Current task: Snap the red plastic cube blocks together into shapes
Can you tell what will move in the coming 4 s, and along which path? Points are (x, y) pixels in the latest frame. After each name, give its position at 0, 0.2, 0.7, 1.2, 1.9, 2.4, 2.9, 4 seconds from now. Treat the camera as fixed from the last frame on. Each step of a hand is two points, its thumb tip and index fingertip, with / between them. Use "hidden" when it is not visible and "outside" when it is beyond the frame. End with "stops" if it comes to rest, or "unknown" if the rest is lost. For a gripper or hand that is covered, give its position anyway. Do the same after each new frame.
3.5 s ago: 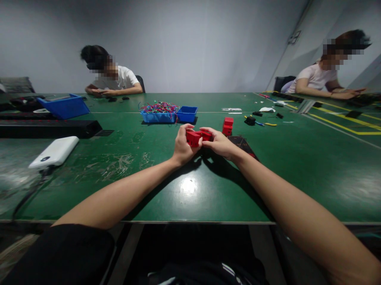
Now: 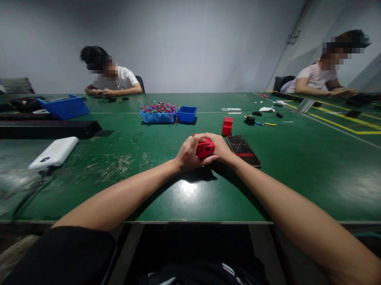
red U-shaped plastic housing: (205, 148) (205, 137) (204, 131) (196, 132) (192, 144) (193, 136) (205, 131) (205, 140)
left hand: (215, 159)/(208, 138) (210, 154)/(207, 137) (205, 146)/(202, 131) (200, 146)/(198, 130) (202, 142)/(197, 132) (202, 142)/(199, 132) (207, 146)/(203, 132) (200, 150)/(196, 148)
right hand: (199, 145)/(200, 144) (201, 140)/(202, 134) (211, 127)/(206, 124) (197, 143)/(198, 130) (197, 151)/(194, 139) (194, 143)/(193, 132) (205, 123)/(205, 134) (204, 135)/(202, 138)

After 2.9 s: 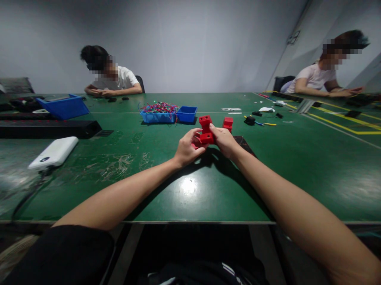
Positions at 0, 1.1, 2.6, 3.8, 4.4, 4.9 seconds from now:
red U-shaped plastic housing: (205, 131) (205, 139) (202, 141) stops
flat red plastic block: hidden hidden (209, 144) (210, 140) (215, 126) (217, 129)
left hand: (207, 146)/(203, 132) (200, 150)/(196, 147) (210, 155)/(199, 132) stops
right hand: (206, 123)/(205, 134) (204, 135)/(202, 138) (204, 139)/(203, 142) (207, 145)/(205, 138) (218, 120)/(211, 125) (210, 135)/(213, 127)

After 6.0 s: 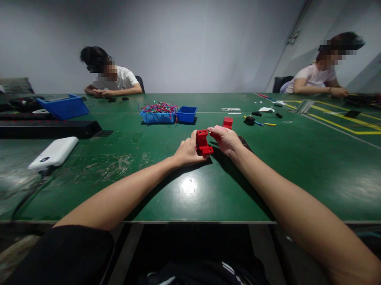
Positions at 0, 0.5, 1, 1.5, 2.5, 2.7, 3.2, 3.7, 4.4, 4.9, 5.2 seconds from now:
red U-shaped plastic housing: (203, 143) (202, 143) (203, 144) (203, 143) (203, 144) (203, 144) (197, 139) stops
flat red plastic block: (215, 133) (218, 127) (216, 129) (219, 124) (214, 128) (214, 126) (213, 126) (207, 132) stops
left hand: (209, 156)/(202, 134) (209, 157)/(201, 133) (209, 157)/(202, 134) (209, 157)/(201, 132) (209, 157)/(202, 133) (209, 157)/(202, 133) (206, 151)/(195, 131) (202, 149)/(195, 128) (202, 150)/(196, 127) (199, 148)/(191, 125) (200, 149)/(192, 125)
right hand: (209, 129)/(218, 126) (209, 129)/(219, 122) (209, 134)/(212, 127) (209, 123)/(213, 128) (209, 129)/(216, 121) (209, 129)/(215, 126) (208, 125)/(212, 125) (199, 133)/(207, 124) (199, 135)/(206, 128) (202, 135)/(202, 135) (203, 137)/(201, 137)

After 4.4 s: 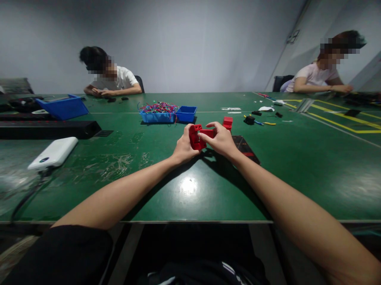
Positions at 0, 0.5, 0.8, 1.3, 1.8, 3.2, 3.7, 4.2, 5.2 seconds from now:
red U-shaped plastic housing: (196, 138) (193, 136) (194, 136) (198, 140) (200, 143) (191, 134) (189, 132) (191, 131) (199, 141)
flat red plastic block: (207, 135) (205, 132) (204, 133) (204, 136) (204, 140) (193, 128) (190, 126) (190, 125) (203, 136)
flat red plastic block: hidden hidden hidden hidden hidden (195, 150) (201, 148) (207, 132) (213, 133)
left hand: (202, 149)/(195, 126) (199, 147)/(191, 125) (199, 148)/(192, 125) (203, 152)/(198, 127) (207, 156)/(202, 128) (201, 143)/(188, 130) (201, 136)/(189, 130) (200, 131)/(195, 132) (207, 152)/(197, 130)
right hand: (199, 134)/(205, 128) (201, 134)/(202, 134) (203, 136)/(200, 137) (200, 137)/(202, 143) (201, 128)/(197, 139) (192, 158)/(193, 147) (198, 154)/(200, 147) (209, 124)/(207, 131) (208, 130)/(213, 127)

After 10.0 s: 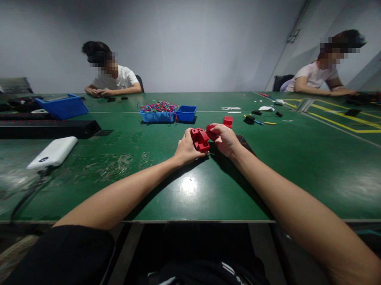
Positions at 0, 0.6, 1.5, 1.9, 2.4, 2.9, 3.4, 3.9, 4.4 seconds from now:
flat red plastic block: (212, 131) (211, 129) (215, 126) (215, 129) (220, 124) (218, 125) (210, 127) (201, 134) (202, 133)
right hand: (211, 130)/(214, 126) (206, 131)/(211, 129) (204, 126)/(209, 129) (208, 135)/(208, 125) (220, 126)/(217, 125) (219, 122)/(219, 118) (204, 128)/(205, 118) (194, 137)/(190, 131) (197, 135)/(196, 128)

